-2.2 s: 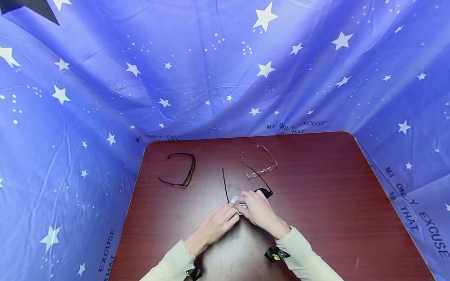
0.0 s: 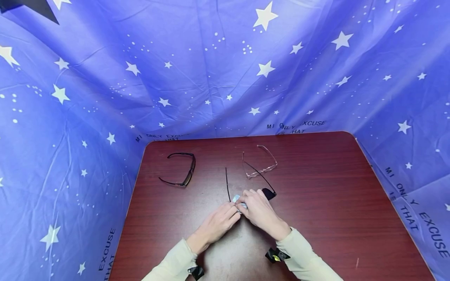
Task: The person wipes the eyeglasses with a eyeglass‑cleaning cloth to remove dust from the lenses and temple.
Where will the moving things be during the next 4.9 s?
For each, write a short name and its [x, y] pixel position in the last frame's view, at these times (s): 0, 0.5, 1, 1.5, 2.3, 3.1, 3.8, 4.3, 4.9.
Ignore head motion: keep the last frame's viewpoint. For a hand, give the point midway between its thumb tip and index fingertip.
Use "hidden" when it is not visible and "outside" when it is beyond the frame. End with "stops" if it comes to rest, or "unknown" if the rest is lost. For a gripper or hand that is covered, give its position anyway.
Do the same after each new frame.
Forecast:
light blue cleaning cloth: [238, 200] [239, 201] [242, 199] [253, 188] [257, 191] [254, 192] [255, 192] [258, 192] [258, 194]
right hand: [243, 206] [247, 203] [250, 201] [260, 189] [268, 197] [263, 197] [264, 199] [267, 200] [268, 201]

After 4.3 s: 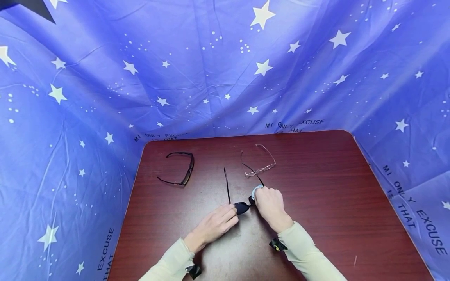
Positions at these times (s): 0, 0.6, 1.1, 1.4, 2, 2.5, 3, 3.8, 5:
black sunglasses with square lenses: [250, 205] [250, 205] [249, 203] [248, 204] [242, 199] [242, 185] [230, 175] [218, 175] [216, 178]
light blue cleaning cloth: [256, 191] [256, 193] [252, 194] [256, 196] [246, 184] [251, 185] [244, 190] [240, 191] [249, 187]
left hand: [241, 220] [241, 220] [240, 214] [239, 214] [237, 207] [232, 199] [225, 194] stops
right hand: [265, 199] [267, 199] [262, 200] [267, 199] [253, 188] [257, 190] [250, 196] [247, 196] [255, 193]

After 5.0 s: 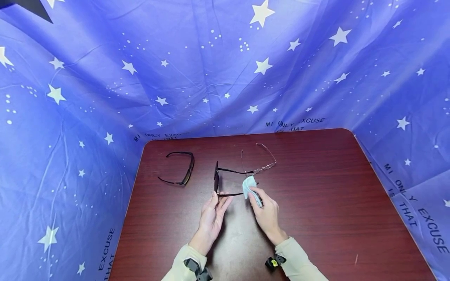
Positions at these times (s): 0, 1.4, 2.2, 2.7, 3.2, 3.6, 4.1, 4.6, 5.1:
black sunglasses with square lenses: [217, 178] [228, 180] [234, 184] [235, 186] [235, 185] [236, 186] [247, 195] stops
light blue cleaning cloth: [250, 187] [244, 203] [249, 204] [250, 201] [249, 204] [251, 201] [261, 188] [260, 181] [261, 180]
left hand: [224, 193] [233, 203] [236, 207] [236, 210] [236, 209] [235, 209] [242, 217] stops
right hand: [255, 192] [245, 201] [245, 203] [254, 201] [246, 205] [257, 202] [265, 190] [271, 186] [269, 184]

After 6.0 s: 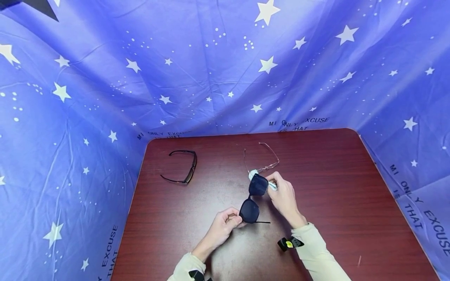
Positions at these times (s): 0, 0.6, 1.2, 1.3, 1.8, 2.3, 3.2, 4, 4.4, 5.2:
black sunglasses with square lenses: [252, 197] [240, 189] [254, 207] [254, 207] [253, 206] [253, 206] [252, 204] [254, 202] [241, 187] [228, 175]
light blue cleaning cloth: [256, 176] [270, 189] [263, 173] [259, 174] [257, 180] [259, 176] [255, 178] [272, 175] [282, 186] [279, 191]
left hand: [248, 220] [239, 214] [245, 225] [245, 225] [244, 223] [244, 223] [244, 222] [243, 216] [233, 202] [223, 189]
right hand: [272, 184] [281, 191] [275, 178] [272, 179] [269, 186] [271, 184] [268, 187] [284, 179] [293, 189] [291, 194]

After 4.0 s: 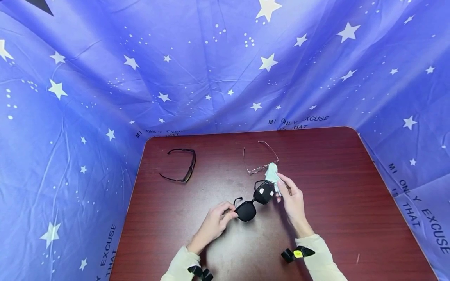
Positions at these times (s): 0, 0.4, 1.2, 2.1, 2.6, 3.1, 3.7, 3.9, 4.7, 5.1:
black sunglasses with square lenses: [254, 201] [240, 186] [228, 174] stops
light blue cleaning cloth: [272, 174] [281, 185] [279, 189] [278, 192] [277, 192] [274, 187] [251, 185] [249, 187] [246, 186] [241, 191]
thin metal-framed clear eyeglasses: [264, 166] [264, 166] [264, 166] [264, 166] [261, 170] [261, 173] [256, 177] [254, 179] [249, 184] [249, 184]
left hand: [243, 215] [233, 201] [222, 188] [255, 171] [255, 181] [256, 188] [253, 197] [251, 200] [246, 202] [246, 203]
right hand: [283, 178] [293, 188] [290, 193] [289, 196] [288, 196] [285, 193] [261, 193] [260, 192] [257, 193] [252, 198]

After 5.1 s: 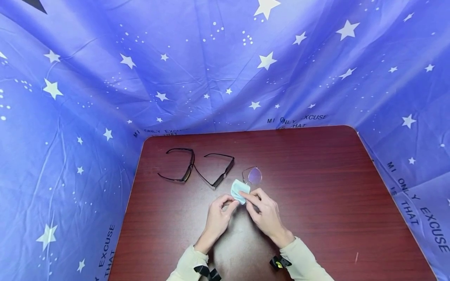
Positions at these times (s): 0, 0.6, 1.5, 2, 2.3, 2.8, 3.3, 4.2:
light blue cleaning cloth: [240, 190] [239, 192] [259, 174] [257, 178] [256, 179] [259, 176] [254, 182] [257, 180]
thin metal-framed clear eyeglasses: [248, 183] [248, 186] [247, 193] stops
left hand: [245, 203] [244, 203] [242, 208] stops
right hand: [251, 197] [251, 199] [270, 181] [269, 183] [267, 185] [270, 182] [266, 187] [267, 186]

